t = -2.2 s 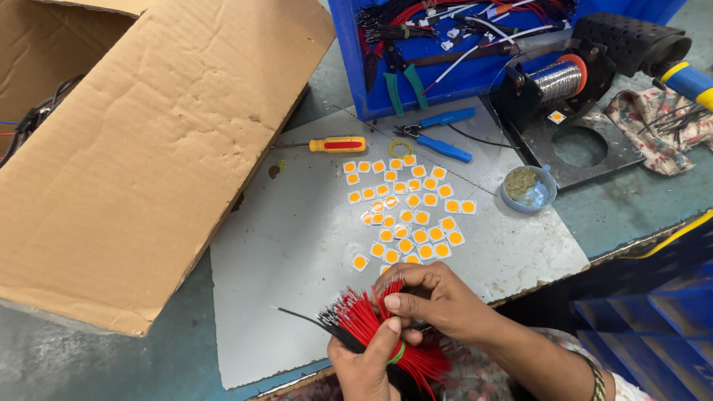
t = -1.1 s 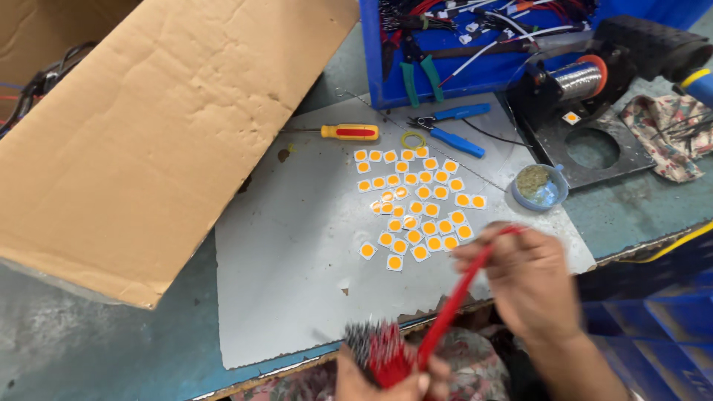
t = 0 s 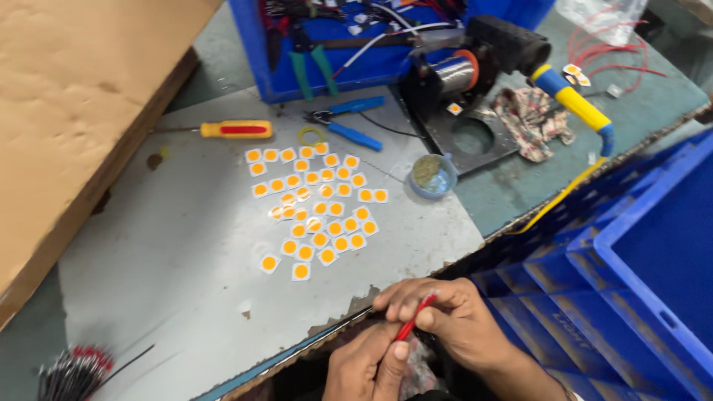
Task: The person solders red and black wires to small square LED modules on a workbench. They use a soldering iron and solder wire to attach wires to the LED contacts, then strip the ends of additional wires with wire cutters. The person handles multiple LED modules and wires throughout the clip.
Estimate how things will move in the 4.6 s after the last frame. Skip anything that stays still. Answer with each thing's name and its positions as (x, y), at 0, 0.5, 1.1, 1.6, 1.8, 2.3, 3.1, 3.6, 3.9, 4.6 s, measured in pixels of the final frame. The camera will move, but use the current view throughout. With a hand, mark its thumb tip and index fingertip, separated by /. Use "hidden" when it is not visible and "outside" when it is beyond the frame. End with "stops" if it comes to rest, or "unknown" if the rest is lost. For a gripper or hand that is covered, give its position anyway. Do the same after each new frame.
small bunch of red wires: (410, 323) (386, 307) (382, 320) (382, 313) (382, 315) (381, 314) (386, 320) (388, 318) (385, 315) (370, 328)
left hand: (401, 342)/(405, 325) (382, 329)/(384, 309) (382, 330)/(385, 308) (372, 329)/(391, 315) (371, 329)/(388, 318) (374, 327)/(387, 320) (380, 330)/(392, 317) (385, 328)/(392, 319) (378, 326)/(389, 317) (372, 341)/(377, 349)
right hand: (417, 317)/(401, 311) (386, 320)/(388, 264) (385, 311)/(379, 286) (387, 316)/(369, 311) (388, 315)/(370, 310) (391, 310)/(372, 309) (387, 313)/(371, 316) (387, 314)/(374, 310) (385, 314)/(370, 311) (370, 324)/(355, 317)

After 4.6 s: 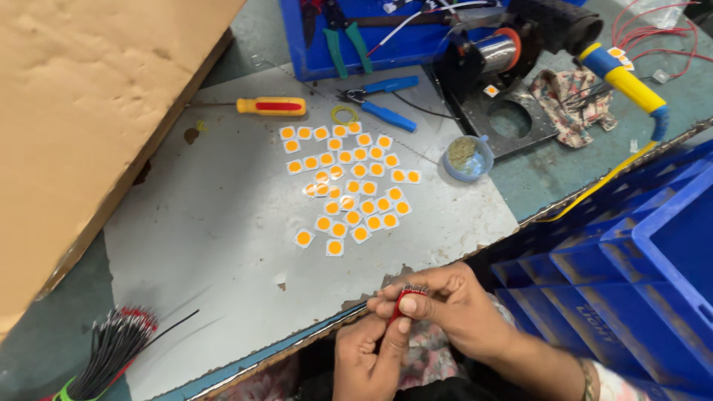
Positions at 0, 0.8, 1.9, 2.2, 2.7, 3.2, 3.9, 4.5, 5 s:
small bunch of red wires: (403, 305) (366, 325) (392, 328) (392, 326) (392, 329) (393, 328) (393, 328) (399, 331) (407, 334)
blue-handled wire cutters: (377, 99) (407, 75) (460, 336) (456, 340) (458, 333) (453, 341) (454, 342) (458, 344) (463, 345)
left hand: (406, 318)/(409, 326) (371, 326)/(377, 326) (408, 328)/(412, 323) (409, 327)/(412, 322) (409, 328)/(408, 327) (409, 327)/(409, 324) (408, 329)/(408, 323) (412, 337)/(414, 328) (418, 341)/(420, 324)
right hand: (405, 301)/(389, 294) (400, 94)/(388, 44) (463, 352)/(432, 335) (457, 356)/(426, 340) (457, 346)/(427, 329) (455, 358)/(425, 347) (451, 355)/(425, 343) (451, 359)/(434, 346) (464, 361)/(435, 351)

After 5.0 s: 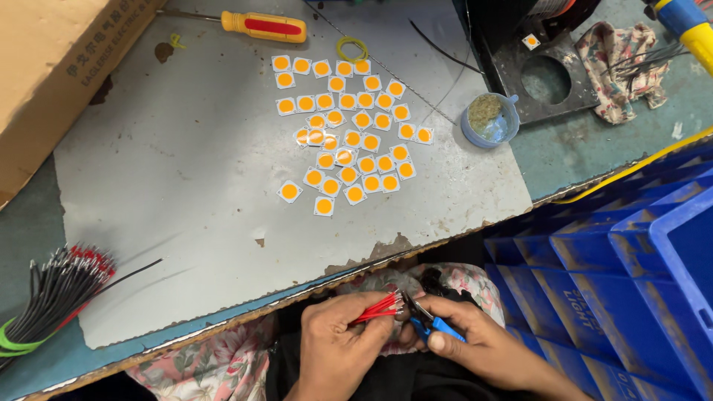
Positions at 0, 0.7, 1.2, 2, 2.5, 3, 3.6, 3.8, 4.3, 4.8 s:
small bunch of red wires: (377, 309) (380, 318) (387, 330) (408, 336) (401, 301) (388, 299) stops
blue-handled wire cutters: (432, 323) (432, 323) (435, 325) (453, 334) (475, 324) (464, 324) (453, 321) stops
left hand: (386, 317)/(391, 299) (381, 323)/(386, 293) (381, 331)/(392, 291) (400, 337)/(410, 305) (416, 306)/(415, 293) (400, 302)/(404, 299) (401, 304)/(408, 304) stops
right hand: (430, 341)/(404, 326) (426, 340)/(400, 316) (427, 341)/(403, 315) (440, 350)/(428, 336) (467, 338)/(446, 323) (458, 341)/(432, 321) (439, 339)/(420, 307) (438, 340)/(419, 309) (439, 339)/(424, 309) (439, 338)/(425, 310)

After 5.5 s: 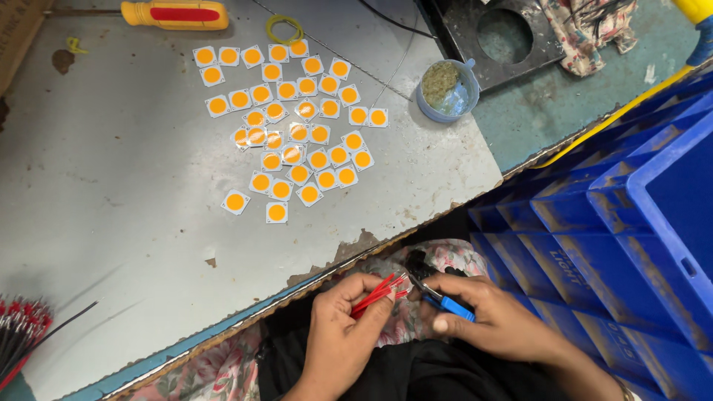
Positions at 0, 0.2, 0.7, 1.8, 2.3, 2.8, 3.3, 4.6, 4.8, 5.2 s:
left hand: (389, 297)/(395, 298) (390, 301)/(394, 296) (389, 300)/(393, 293) (391, 303)/(394, 289) (385, 303)/(389, 286) (383, 302)/(389, 292) (388, 311)/(396, 296) (394, 312)/(398, 298) stops
right hand: (433, 325)/(421, 298) (436, 331)/(418, 294) (433, 324)/(416, 300) (436, 322)/(418, 296) (425, 331)/(409, 292) (424, 336)/(407, 294) (429, 332)/(417, 305) (434, 343)/(420, 297) (434, 344)/(419, 308) (434, 343)/(419, 306)

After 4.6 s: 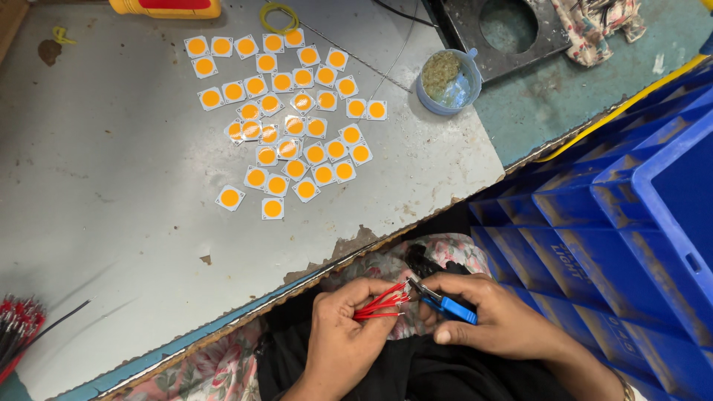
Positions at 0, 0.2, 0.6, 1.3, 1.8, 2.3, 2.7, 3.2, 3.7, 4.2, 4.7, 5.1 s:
blue-handled wire cutters: (444, 304) (444, 306) (445, 305) (452, 302) (460, 297) (449, 306) (448, 306) (452, 300) (462, 306) (439, 305) (438, 300) (437, 299)
left hand: (394, 309)/(398, 295) (393, 311)/(398, 296) (394, 309)/(398, 296) (397, 311)/(402, 293) (400, 303)/(398, 294) (390, 300)/(391, 300) (392, 302)/(393, 300) (398, 309)/(403, 295) (389, 295)/(392, 271) stops
right hand: (435, 340)/(420, 293) (434, 342)/(419, 305) (434, 340)/(419, 303) (437, 329)/(430, 308) (447, 328)/(432, 300) (440, 344)/(428, 289) (436, 340)/(423, 292) (439, 331)/(428, 290) (446, 339)/(426, 304) (426, 333)/(408, 309) (423, 327)/(409, 296) (422, 325)/(412, 294)

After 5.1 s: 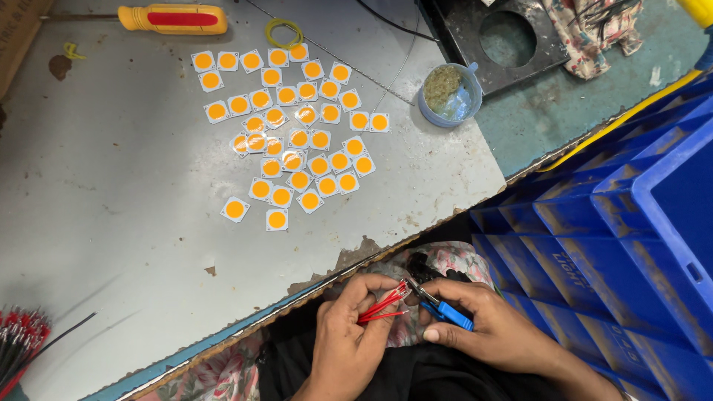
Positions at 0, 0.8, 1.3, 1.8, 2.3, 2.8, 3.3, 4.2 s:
blue-handled wire cutters: (440, 310) (462, 304) (451, 317) stops
left hand: (393, 304)/(392, 286) (403, 303)/(401, 298) (394, 304)/(398, 304) (395, 304)/(396, 302) (395, 303)/(397, 301) (397, 305)/(398, 300) (401, 309)/(400, 311) (400, 306)/(400, 316)
right hand: (425, 336)/(415, 304) (449, 325)/(435, 307) (438, 347)/(427, 324) (435, 342)/(427, 322) (434, 340)/(421, 311) (434, 334)/(431, 314) (443, 352)/(429, 300) (439, 353)/(426, 309)

